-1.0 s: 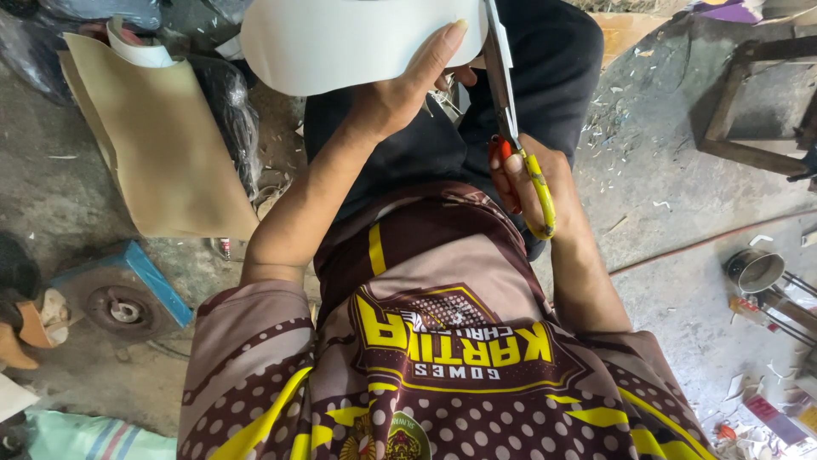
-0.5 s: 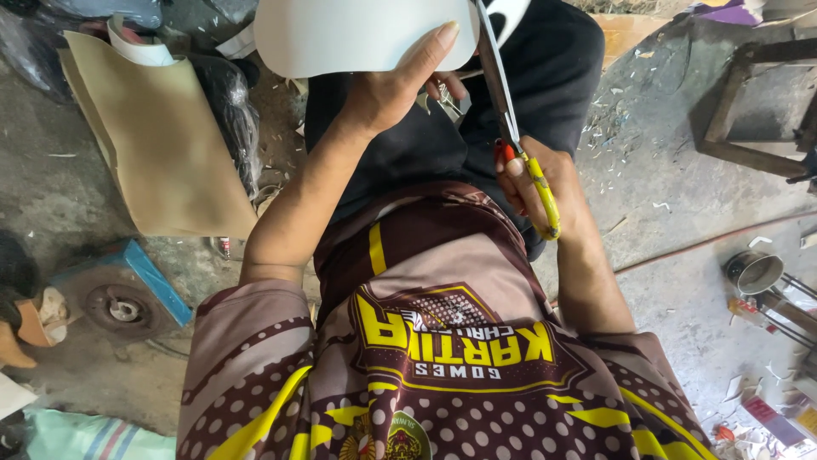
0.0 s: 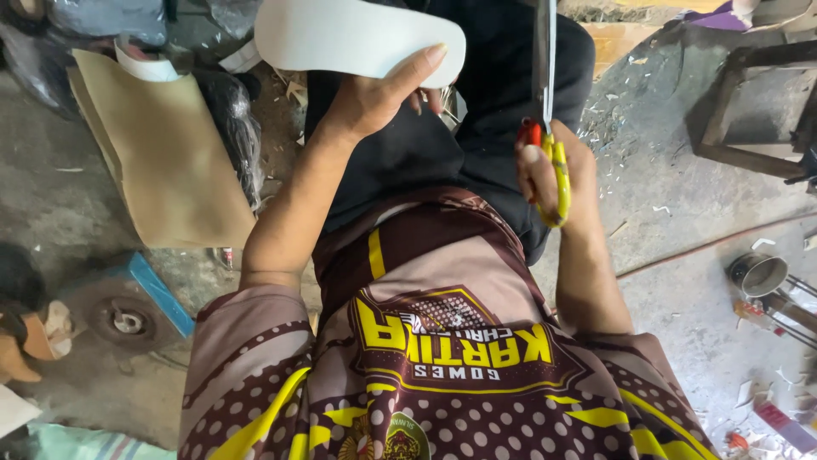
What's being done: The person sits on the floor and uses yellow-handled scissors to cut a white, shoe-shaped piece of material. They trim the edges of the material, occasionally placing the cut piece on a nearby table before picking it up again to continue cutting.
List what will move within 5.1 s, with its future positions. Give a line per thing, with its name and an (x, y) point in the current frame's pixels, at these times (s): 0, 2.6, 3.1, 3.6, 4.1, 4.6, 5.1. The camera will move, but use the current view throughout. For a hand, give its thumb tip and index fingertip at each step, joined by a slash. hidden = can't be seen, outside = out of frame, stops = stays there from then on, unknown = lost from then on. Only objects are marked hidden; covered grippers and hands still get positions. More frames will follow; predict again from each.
yellow-handled scissors: (544, 128) (499, 122) (491, 111) (484, 114) (492, 122) (456, 107) (426, 122)
white sheet with insole outline: hidden hidden outside outside (387, 29) (375, 55) (386, 53)
left hand: (442, 58)/(448, 88) outside unknown
right hand: (526, 143)/(520, 154) (482, 140)/(485, 144) (474, 133)/(477, 133) (468, 138)/(472, 136) (471, 138)/(474, 152) (440, 138)/(446, 119) (432, 148)/(451, 109)

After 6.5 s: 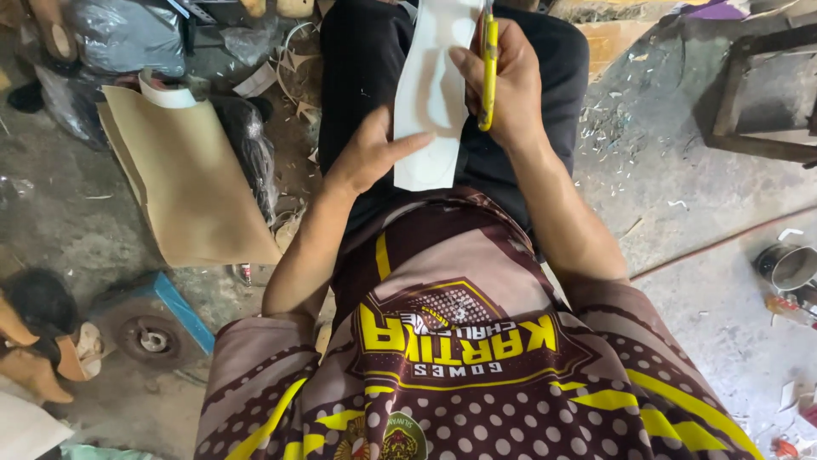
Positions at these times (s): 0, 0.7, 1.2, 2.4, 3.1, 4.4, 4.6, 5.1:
yellow-handled scissors: (489, 32) (522, 42) (529, 59) (470, 138) (471, 139) (479, 142) stops
white sheet with insole outline: (434, 87) (453, 86) (407, 69) (396, 31) (374, 37) (400, 47) stops
left hand: (429, 137)/(429, 116) (424, 103)/(426, 93) (397, 83)/(396, 85) (399, 31)/(381, 4) (411, 30)/(420, 42) (405, 39)/(410, 61) (401, 38)/(406, 54) (408, 46)/(406, 65)
right hand: (457, 51)/(474, 44) (483, 51)/(512, 42) (507, 66)/(499, 78) (468, 156)/(458, 162) (471, 146)/(462, 172) (480, 152)/(468, 177) stops

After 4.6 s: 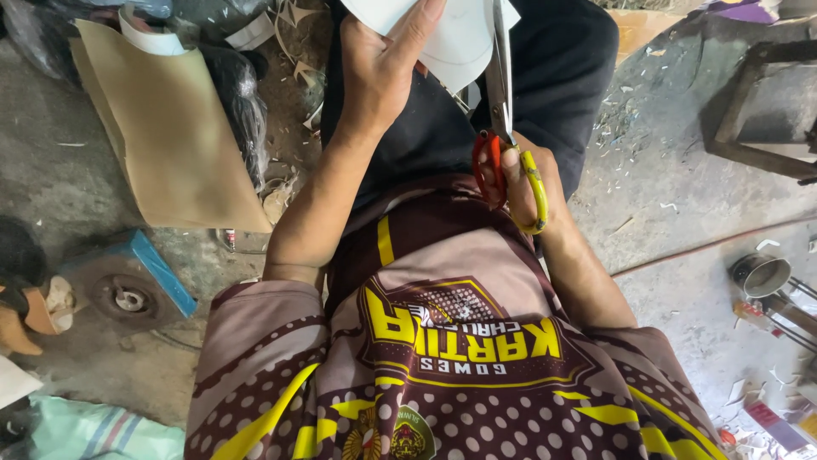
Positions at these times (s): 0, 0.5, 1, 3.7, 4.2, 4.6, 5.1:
yellow-handled scissors: (506, 135) (506, 139) (507, 142) (504, 149) stops
white sheet with insole outline: (428, 18) (431, 21) (430, 26) (428, 56) (433, 63) (437, 69) (442, 75)
left hand: (438, 7)/(438, 27) (444, 18)/(436, 39) (444, 24)/(428, 54) (436, 33)/(441, 13) unknown
right hand: (508, 149)/(489, 170) (508, 152)/(483, 166) (506, 157)/(488, 166) (495, 160)/(506, 177) (488, 171)/(490, 176) (489, 164)/(492, 182) (489, 161)/(496, 182)

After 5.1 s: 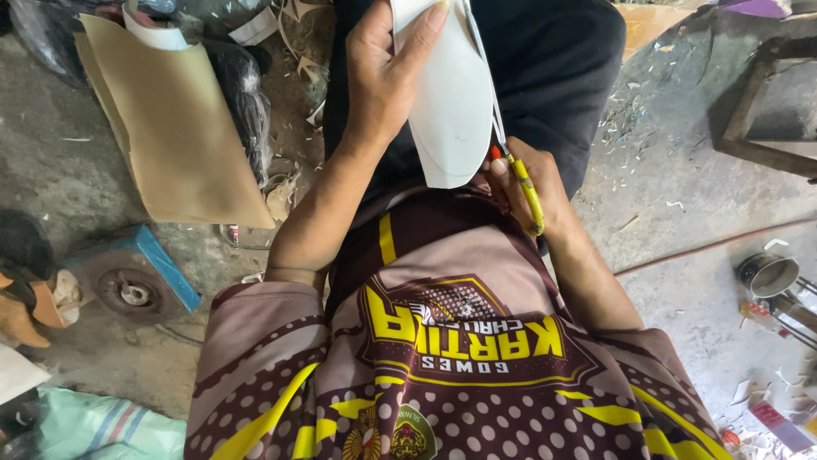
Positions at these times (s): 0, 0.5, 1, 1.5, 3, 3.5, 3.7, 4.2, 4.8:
yellow-handled scissors: (504, 149) (508, 155) (514, 167) (535, 196) (519, 150) (513, 142) (516, 133) (523, 129) (530, 135)
white sheet with insole outline: (444, 70) (452, 81) (449, 78) (469, 94) (469, 108) (461, 106) (465, 113) (447, 108) (417, 114)
left hand: (440, 15)/(442, 12) (448, 33)/(450, 28) (426, 13)/(422, 37) (450, 20)/(455, 14) (463, 30)/(427, 71) (464, 31)/(442, 67) (476, 38)/(442, 78) (475, 27)/(442, 51) (464, 47)/(468, 39)
right hand: (491, 157)/(499, 179) (487, 149)/(503, 174) (495, 168)/(504, 190) (489, 160)/(502, 188) (495, 147)/(510, 163) (497, 148)/(514, 164) (508, 138)/(514, 164) (516, 136)/(500, 149) (521, 144)/(518, 160)

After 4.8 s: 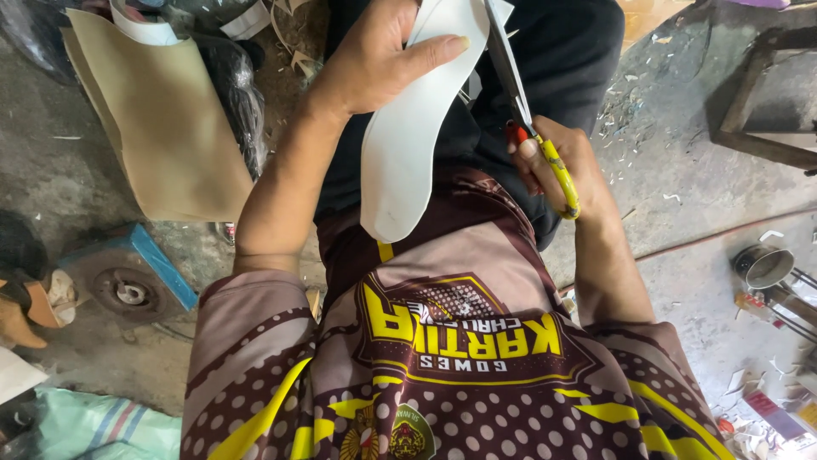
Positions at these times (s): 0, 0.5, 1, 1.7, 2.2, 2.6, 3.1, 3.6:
white sheet with insole outline: (414, 110) (398, 118) (417, 87) (415, 26) (394, 38) (386, 30) (382, 23) (374, 20)
left hand: (462, 41)/(466, 32) (458, 65)/(429, 70) (421, 25)/(448, 41) (478, 25)/(485, 33) (480, 25)/(492, 32) (481, 31)/(488, 67) (478, 43)/(470, 87) (466, 53)/(454, 88)
right hand: (520, 139)/(516, 156) (521, 148)/(520, 161) (527, 138)/(516, 155) (512, 131)/(489, 149) (514, 133)/(492, 151) (522, 137)/(497, 148) (524, 146)/(498, 153) (524, 150)/(508, 165)

